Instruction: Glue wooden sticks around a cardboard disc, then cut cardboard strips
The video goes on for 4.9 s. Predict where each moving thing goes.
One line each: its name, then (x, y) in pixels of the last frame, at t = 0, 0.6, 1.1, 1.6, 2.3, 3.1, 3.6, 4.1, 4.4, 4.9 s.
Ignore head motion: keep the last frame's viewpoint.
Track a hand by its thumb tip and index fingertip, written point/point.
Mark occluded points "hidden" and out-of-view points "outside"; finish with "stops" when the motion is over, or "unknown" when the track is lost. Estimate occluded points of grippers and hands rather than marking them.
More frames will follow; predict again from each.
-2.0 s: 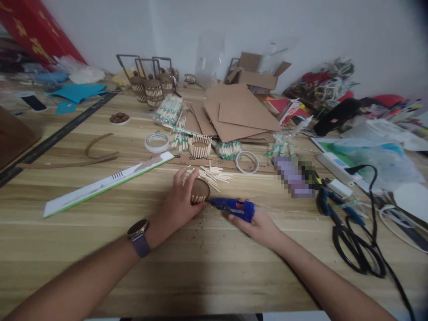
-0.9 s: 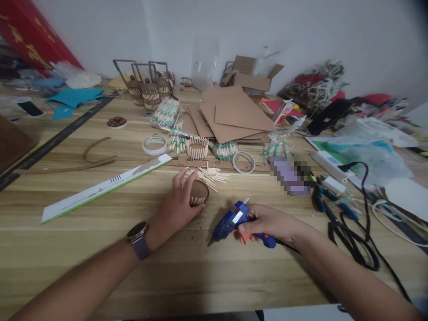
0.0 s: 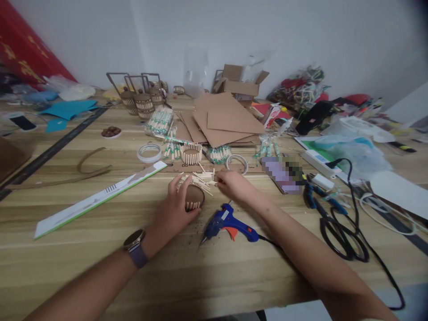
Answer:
blue hot glue gun: (223, 219) (223, 219) (223, 219) (223, 219) (223, 219) (223, 219) (225, 220) (240, 210) (237, 200) (232, 207)
small wooden stick: hidden (215, 180) (207, 197) (204, 203) hidden hidden hidden hidden hidden hidden
right hand: (218, 184)/(216, 186) (219, 181)/(212, 181) (216, 198)/(209, 201) (208, 201)/(203, 204) (205, 203)/(201, 204) (204, 204)/(202, 206) (234, 223)/(237, 219) (250, 229)/(245, 219) (232, 213)/(233, 212) (226, 216)/(223, 215)

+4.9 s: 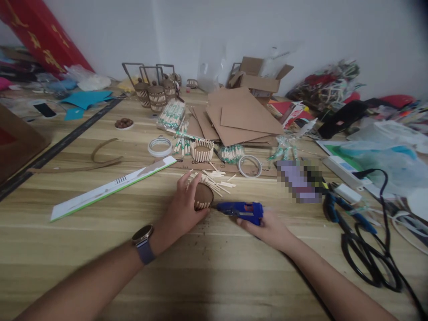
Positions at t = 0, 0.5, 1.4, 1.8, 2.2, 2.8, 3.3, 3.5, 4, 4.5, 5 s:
blue hot glue gun: (243, 211) (241, 212) (239, 213) (250, 200) (239, 230) stops
small wooden stick: hidden hidden hidden hidden hidden hidden (220, 190) (215, 200) (212, 204) hidden hidden
right hand: (236, 220)/(232, 218) (235, 218)/(229, 217) (234, 218)/(229, 218) (239, 209)/(237, 209) (238, 234)/(243, 237) (228, 189)/(223, 186) (224, 196)/(221, 196) (220, 204)/(217, 204) (216, 205)/(215, 205) (214, 204)/(213, 207) (216, 205)/(211, 197)

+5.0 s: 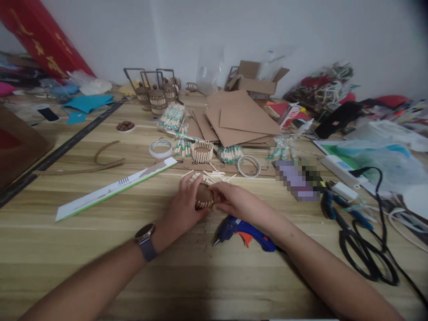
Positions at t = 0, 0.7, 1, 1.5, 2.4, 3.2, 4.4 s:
blue hot glue gun: (237, 226) (243, 225) (251, 210) (246, 205) (242, 209) stops
right hand: (216, 204)/(211, 196) (263, 240)/(262, 231) (253, 228)/(250, 224) (240, 216)/(239, 217) (235, 217)/(229, 215) stops

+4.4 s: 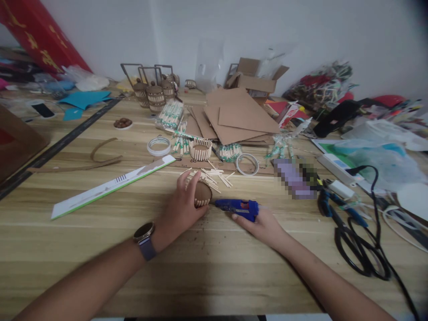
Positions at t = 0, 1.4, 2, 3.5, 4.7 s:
blue hot glue gun: (238, 208) (237, 219) stops
small wooden stick: hidden hidden (223, 169) (213, 202) hidden
right hand: (232, 214)/(226, 210) (239, 224)/(249, 223) (235, 178)/(226, 177) (215, 202)/(212, 204) (246, 216)/(252, 219)

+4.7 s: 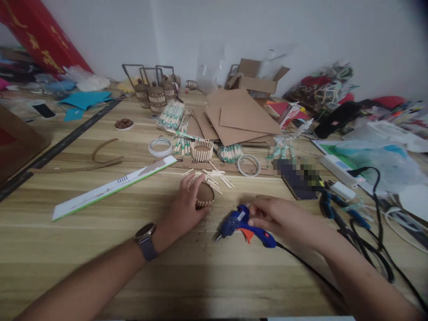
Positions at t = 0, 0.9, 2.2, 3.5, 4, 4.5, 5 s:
blue hot glue gun: (239, 221) (254, 205) (248, 206) (247, 210) (244, 214) stops
right hand: (248, 218)/(254, 220) (251, 223)/(248, 219) (240, 218)/(240, 217) (239, 218)/(242, 215) (237, 221)/(241, 220) (235, 221)/(241, 223) (235, 222)/(238, 222)

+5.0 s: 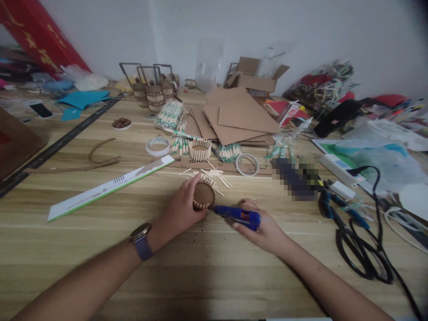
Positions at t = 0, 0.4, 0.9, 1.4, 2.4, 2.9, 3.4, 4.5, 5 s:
blue hot glue gun: (239, 215) (239, 215) (247, 207) (240, 221) (237, 222) (237, 222) (237, 222) (237, 222) (239, 217)
small wooden stick: hidden hidden hidden hidden (222, 176) (211, 204) (210, 204) hidden hidden
right hand: (232, 222)/(235, 222) (232, 222)/(235, 222) (238, 214)/(239, 213) (237, 216)/(254, 226) (227, 180)/(226, 182) (214, 204)/(213, 206) (213, 205)/(211, 207) (215, 204)/(209, 201) (257, 216)/(252, 222)

